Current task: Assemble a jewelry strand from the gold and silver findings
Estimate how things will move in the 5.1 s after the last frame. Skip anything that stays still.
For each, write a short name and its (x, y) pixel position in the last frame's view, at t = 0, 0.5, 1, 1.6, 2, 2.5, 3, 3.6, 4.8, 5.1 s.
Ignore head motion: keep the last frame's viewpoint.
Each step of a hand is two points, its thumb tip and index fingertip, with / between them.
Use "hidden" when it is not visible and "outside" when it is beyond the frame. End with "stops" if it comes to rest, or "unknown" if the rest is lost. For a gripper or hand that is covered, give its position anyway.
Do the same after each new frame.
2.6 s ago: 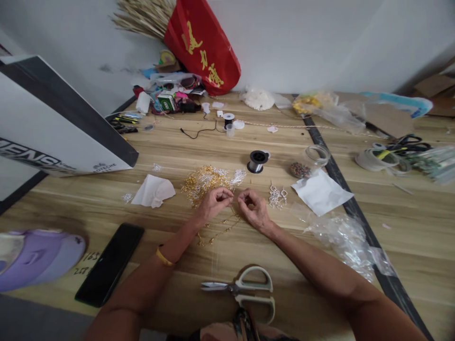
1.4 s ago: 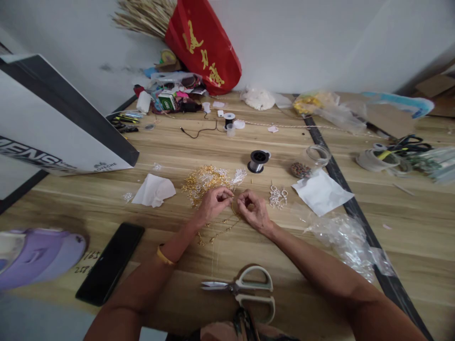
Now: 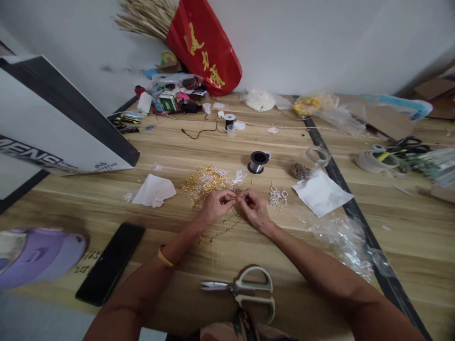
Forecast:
left hand: (235, 202)/(236, 199) (235, 199)/(237, 201) (235, 198)/(234, 205) (234, 198)/(233, 202) (231, 194)/(229, 197) (232, 192)/(230, 195) (233, 194)/(231, 196) (235, 198)/(234, 200) (208, 188)/(210, 189) (210, 189)/(210, 192)

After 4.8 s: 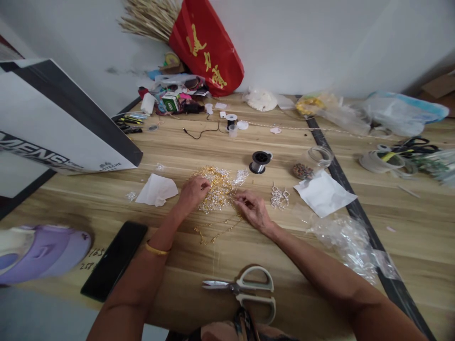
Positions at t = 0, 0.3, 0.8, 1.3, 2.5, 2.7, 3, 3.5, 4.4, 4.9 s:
left hand: (209, 187)/(211, 189) (211, 189)/(212, 191) (212, 187)/(213, 188) (212, 188)/(213, 190) (213, 189)/(214, 191) (213, 188)/(214, 190) (213, 185)/(213, 186) (219, 188)/(219, 183) (219, 185)/(217, 186) (219, 185)/(217, 186)
right hand: (236, 203)/(233, 200) (236, 202)/(235, 204) (237, 202)/(236, 204) (238, 201)/(237, 203) (243, 192)/(244, 195) stops

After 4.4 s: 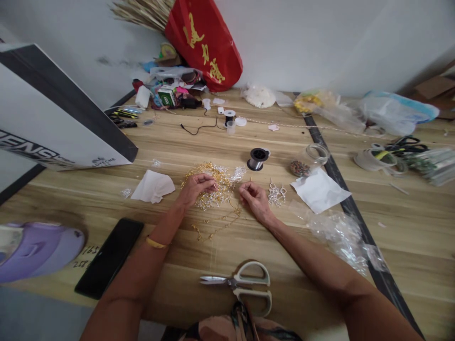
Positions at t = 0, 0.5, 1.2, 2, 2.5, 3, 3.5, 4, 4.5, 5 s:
left hand: (217, 182)/(215, 182) (217, 182)/(214, 182) (214, 178)/(214, 182) (213, 176)/(210, 176) (214, 177)/(211, 177) (232, 194)/(229, 192) (233, 196)/(230, 195) stops
right hand: (239, 189)/(241, 192) (239, 190)/(241, 193) (238, 190)/(241, 193) (238, 190)/(240, 193) (239, 190)/(241, 194) (238, 195)/(238, 197) stops

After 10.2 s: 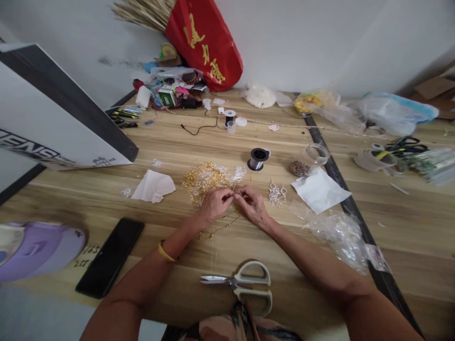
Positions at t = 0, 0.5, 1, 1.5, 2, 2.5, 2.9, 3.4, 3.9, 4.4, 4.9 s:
left hand: (233, 197)/(233, 201) (235, 199)/(235, 201) (236, 198)/(236, 201) (238, 198)/(237, 201) (238, 197)/(237, 200) (238, 201)/(242, 202) (236, 208)/(231, 208) (236, 202)/(240, 204) (237, 199)/(236, 204) (235, 197)/(236, 198) (232, 195)/(236, 195)
right hand: (235, 196)/(235, 198) (237, 195)/(237, 199) (241, 191)/(240, 195) (240, 195)/(238, 195) (239, 196)/(239, 194) (250, 186)/(248, 188) stops

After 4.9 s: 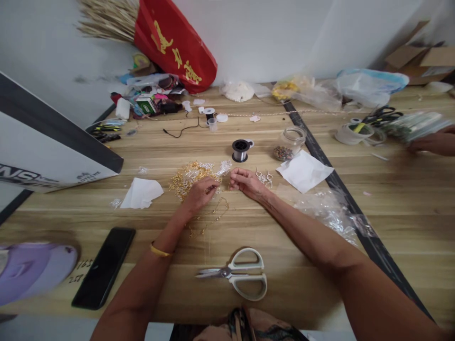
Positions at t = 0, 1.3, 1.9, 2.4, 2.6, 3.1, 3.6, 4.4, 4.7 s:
left hand: (216, 188)/(221, 188) (216, 187)/(219, 185) (234, 164)/(234, 166) (237, 163)/(237, 164) (234, 165)/(235, 165) (228, 171)/(228, 171) (220, 184)/(220, 182) (218, 177)/(217, 177) (216, 175)/(214, 174)
right hand: (232, 176)/(232, 177) (228, 181)/(230, 182) (240, 167)/(241, 170) (241, 165)/(242, 168) (239, 164)/(240, 168) (244, 161)/(245, 164) (246, 161)/(247, 165) unknown

